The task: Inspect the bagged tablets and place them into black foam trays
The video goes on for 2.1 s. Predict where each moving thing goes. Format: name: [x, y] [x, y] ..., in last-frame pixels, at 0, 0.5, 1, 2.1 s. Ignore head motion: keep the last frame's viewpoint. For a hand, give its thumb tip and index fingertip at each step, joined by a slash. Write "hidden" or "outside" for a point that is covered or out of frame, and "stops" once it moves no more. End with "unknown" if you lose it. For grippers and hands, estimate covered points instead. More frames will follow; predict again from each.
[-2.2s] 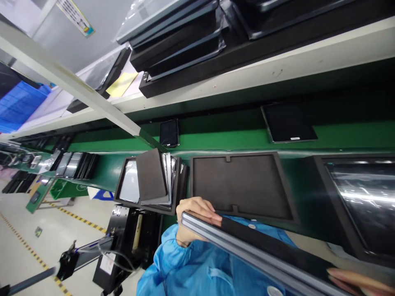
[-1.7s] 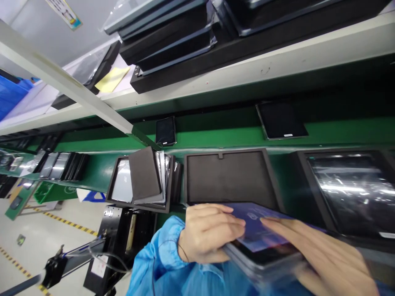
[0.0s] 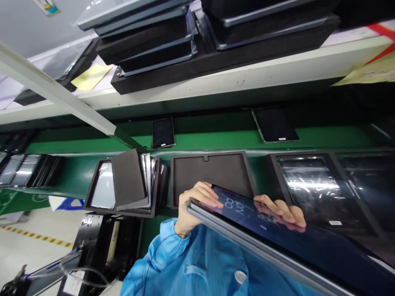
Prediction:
pair of bagged tablets: [284, 243] [247, 229] [232, 217] [235, 211]
right hand: [258, 202]/[250, 191] [280, 249]/[266, 248] [289, 224]/[281, 180] [331, 244]/[289, 178]

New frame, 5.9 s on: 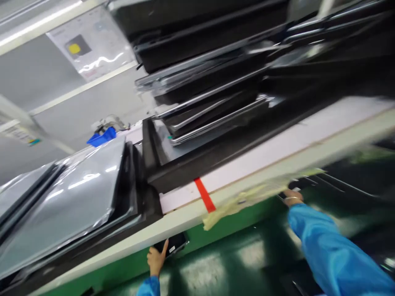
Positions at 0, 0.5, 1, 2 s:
bagged black tablet: [171, 245] [177, 241] outside outside
left hand: [165, 241]/[158, 243] [165, 238]/[166, 240] outside outside

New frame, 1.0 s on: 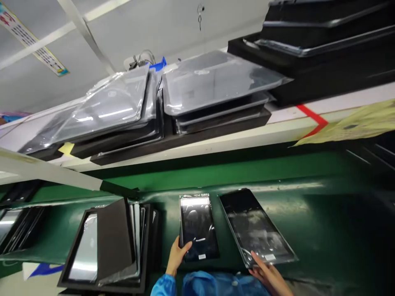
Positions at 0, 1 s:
bagged black tablet: [254, 226] [245, 226]
left hand: [193, 239]/[186, 237] [216, 235]/[209, 209]
right hand: [249, 250]/[250, 258] [256, 236]/[251, 211]

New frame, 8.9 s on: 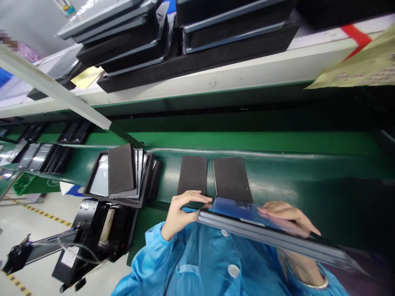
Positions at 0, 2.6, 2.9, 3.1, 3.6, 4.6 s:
bagged black tablet: [265, 220] [238, 208] [240, 207] [235, 196] [194, 179] [194, 178]
bagged black tablet: [265, 236] hidden [310, 251] [281, 220] [231, 179] [229, 180]
left hand: [209, 211]/[208, 202] [214, 193]/[200, 169] [215, 195]/[200, 174] [218, 190]/[207, 177] [189, 170]/[188, 170] [211, 159]/[207, 154]

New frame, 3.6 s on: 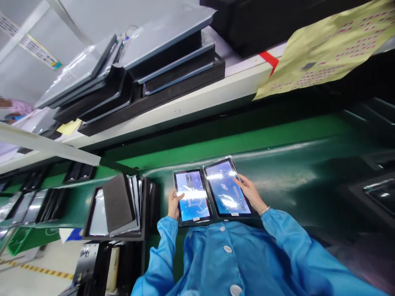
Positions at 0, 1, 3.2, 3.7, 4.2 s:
left hand: [184, 188]/[184, 188] [204, 170]/[200, 166] unknown

